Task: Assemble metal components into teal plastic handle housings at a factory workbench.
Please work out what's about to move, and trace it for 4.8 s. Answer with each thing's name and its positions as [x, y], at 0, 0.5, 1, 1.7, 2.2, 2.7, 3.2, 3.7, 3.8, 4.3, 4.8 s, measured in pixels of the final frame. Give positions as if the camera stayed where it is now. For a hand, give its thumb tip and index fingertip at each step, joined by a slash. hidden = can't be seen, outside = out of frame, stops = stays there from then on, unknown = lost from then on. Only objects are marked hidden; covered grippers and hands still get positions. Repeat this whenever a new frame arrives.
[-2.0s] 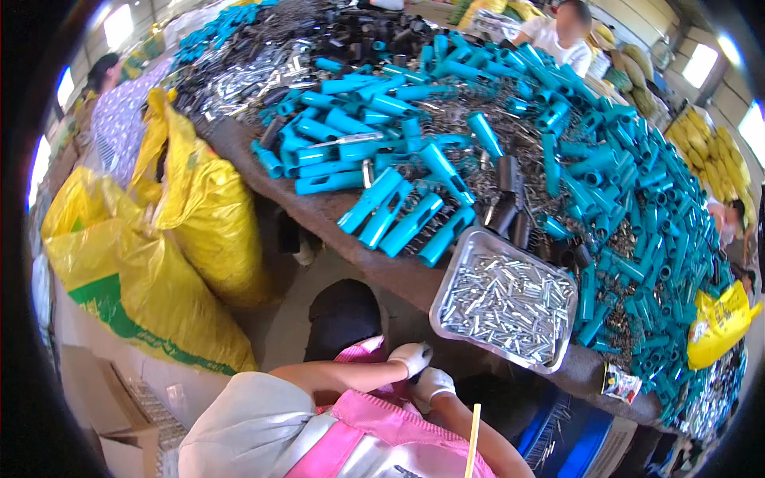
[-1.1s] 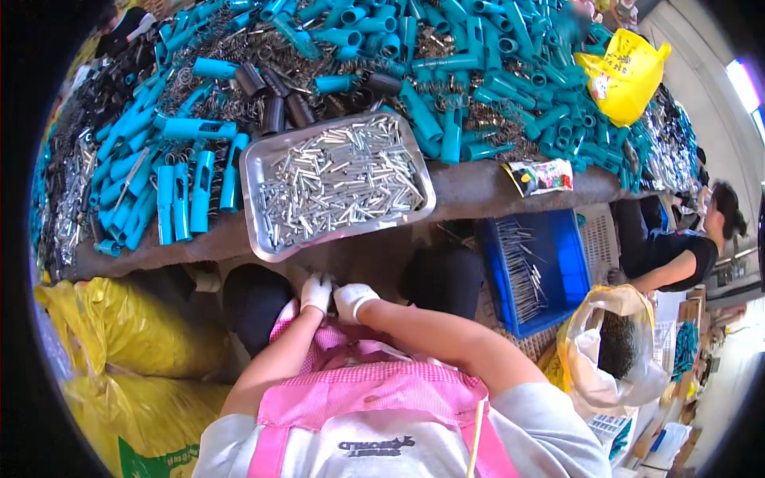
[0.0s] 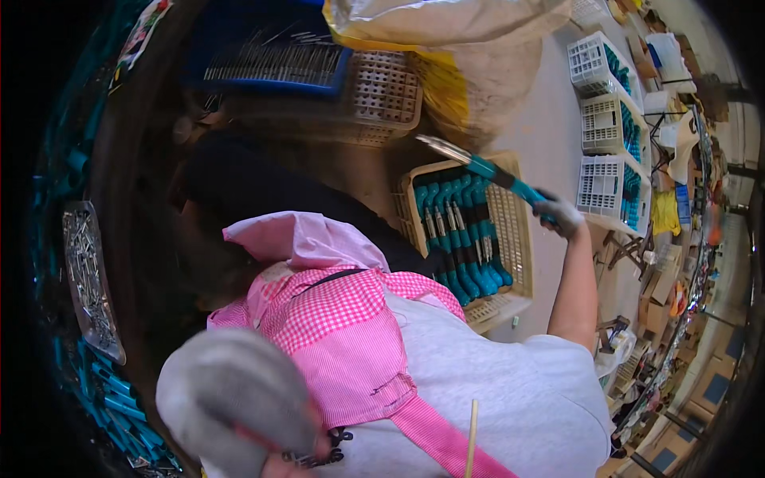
assembled teal and black tool with metal tip: [496, 174] [486, 272] [467, 248] hidden hidden hidden hidden hidden hidden hidden hidden
left hand: [264, 468]/outside outside outside unknown
right hand: [525, 200]/[518, 189] [492, 280]/[491, 289] [480, 277]/[483, 276] [204, 218]/[206, 211] [59, 319]/[58, 314] [50, 277]/[52, 269] unknown

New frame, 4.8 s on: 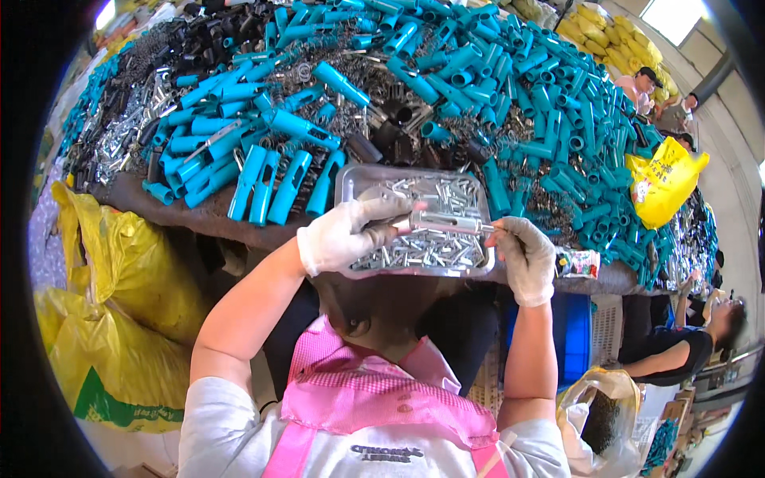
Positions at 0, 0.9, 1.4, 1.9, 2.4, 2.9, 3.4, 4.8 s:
slotted silver metal tube: [445, 222] [425, 320] [446, 335] [440, 326] [438, 326] [441, 327] [404, 332] [321, 353]
thin metal rod: hidden hidden hidden hidden hidden [550, 311] [482, 319] hidden
left hand: [399, 230]/[417, 200] [435, 312]/[444, 304] [447, 333]/[448, 324] [435, 322]/[440, 318] [435, 323]/[439, 318] [439, 326]/[445, 317] [400, 332]/[408, 323] [318, 363]/[332, 343]
right hand: [501, 232]/[495, 226] [459, 336]/[447, 336] [483, 324]/[479, 318] [517, 305]/[518, 305] [512, 295]/[512, 299] [536, 325]/[536, 323] [504, 331]/[508, 321] [342, 343]/[338, 337]

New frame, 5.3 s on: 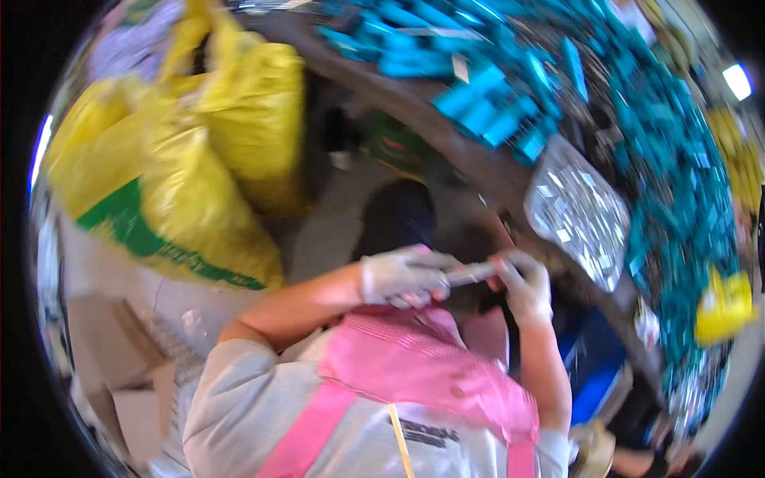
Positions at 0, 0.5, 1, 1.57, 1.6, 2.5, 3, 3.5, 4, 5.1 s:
slotted silver metal tube: [457, 277] [482, 306] [490, 307] [493, 304] [495, 304] [492, 257] [516, 270] [517, 271] [524, 268] [500, 301]
small coil spring: hidden hidden hidden hidden hidden hidden [573, 252] [546, 264] [555, 256] hidden
teal plastic handle housing: hidden hidden hidden hidden hidden hidden hidden hidden [664, 236] [539, 306]
left hand: [448, 286]/[465, 275] [482, 306]/[494, 303] [492, 306]/[500, 302] [495, 298]/[502, 297] [496, 298]/[504, 297] [491, 252]/[499, 244] [516, 263]/[524, 262] [510, 270]/[513, 265] [522, 262]/[525, 261] [527, 286]/[524, 298]
right hand: [497, 265]/[492, 269] [522, 298]/[515, 304] [526, 300]/[517, 297] [534, 296]/[522, 291] [536, 296]/[523, 291] [615, 165]/[621, 154] [583, 259]/[588, 244] [623, 246]/[629, 237] [651, 247]/[658, 252] [578, 288]/[558, 285]

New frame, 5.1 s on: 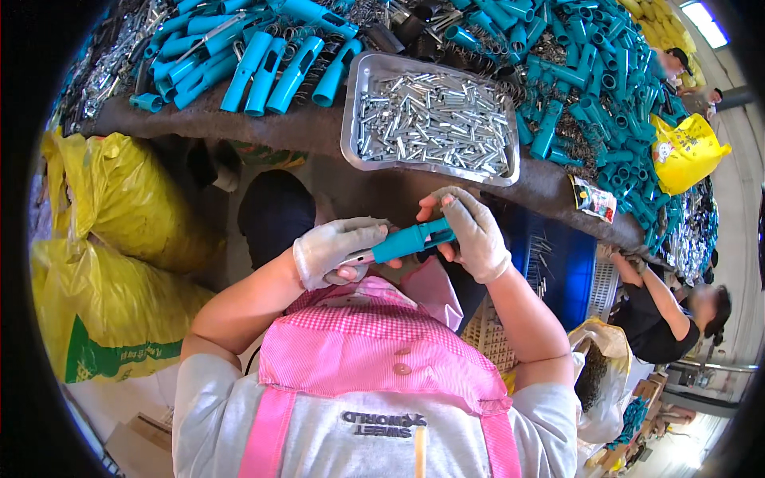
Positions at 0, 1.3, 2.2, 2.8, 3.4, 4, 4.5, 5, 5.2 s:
slotted silver metal tube: [365, 256] hidden hidden hidden hidden [302, 283] [306, 282] [326, 235] [329, 236]
teal plastic handle housing: [414, 239] [383, 211] [402, 212] [297, 204] [302, 218] [302, 224] [306, 223] [331, 169] [336, 169]
left hand: [383, 227]/[397, 236] [362, 205]/[384, 211] [378, 249]/[388, 210] [295, 212]/[310, 198] [294, 214]/[320, 225] [291, 224]/[313, 228] [295, 224]/[317, 228] [320, 169]/[337, 173] [324, 170]/[341, 174]
right hand: [450, 197]/[427, 204] [453, 178]/[453, 170] [409, 218]/[395, 199] [374, 92]/[376, 86] [432, 98]/[430, 90] [471, 117]/[469, 109] [445, 131]/[449, 118] [412, 103]/[410, 87] [409, 92]/[406, 80]

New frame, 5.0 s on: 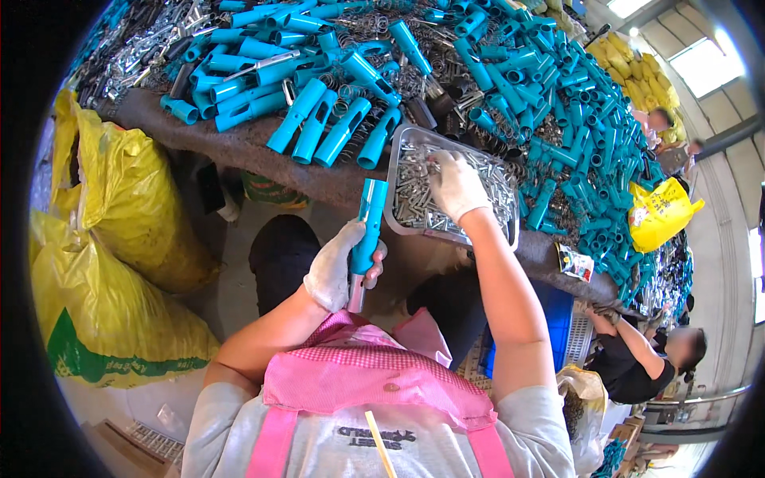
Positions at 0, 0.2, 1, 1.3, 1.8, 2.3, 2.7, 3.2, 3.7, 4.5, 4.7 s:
slotted silver metal tube: [357, 284] [361, 285] [365, 303] [365, 304] [362, 306] [355, 305] [353, 308] [348, 310] stops
teal plastic handle housing: [368, 226] [374, 227] [376, 239] [374, 240] [367, 243] [362, 244] stops
small silver metal pin: hidden hidden hidden hidden hidden hidden hidden hidden [432, 194] [374, 254] hidden
left hand: [359, 225]/[373, 231] [363, 226]/[377, 232] [370, 237]/[390, 239] [367, 243]/[387, 242] [363, 242]/[375, 251] [356, 242]/[370, 249] [359, 247]/[371, 251] [350, 247]/[363, 253] [351, 248]/[363, 256] [355, 251]/[373, 244] [351, 250]/[369, 243]
right hand: [436, 175]/[435, 158] [437, 164]/[434, 152] [454, 187]/[459, 179] [420, 197]/[431, 177] [416, 203]/[413, 179] [450, 181]/[449, 173] [422, 199]/[420, 187] [424, 194]/[423, 186] [424, 196]/[422, 188] [376, 258]/[377, 249] [376, 260]/[376, 253]

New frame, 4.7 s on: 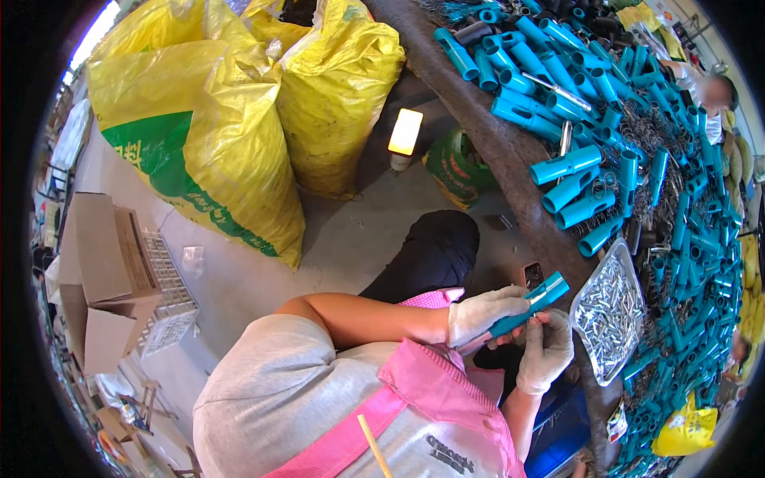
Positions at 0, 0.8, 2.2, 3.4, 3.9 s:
slotted silver metal tube: [476, 341] hidden [464, 344] [462, 348] [472, 364]
teal plastic handle housing: [530, 304] [531, 311] [507, 295] [520, 306] [525, 333]
left hand: [526, 303]/[535, 305] [524, 320]/[529, 307] [511, 295]/[509, 305] [516, 292]/[545, 310] [531, 321]/[549, 341]
right hand: [531, 322]/[539, 319] [525, 330]/[532, 329] [590, 299]/[594, 292] [526, 334]/[539, 331] [531, 348]/[528, 337]

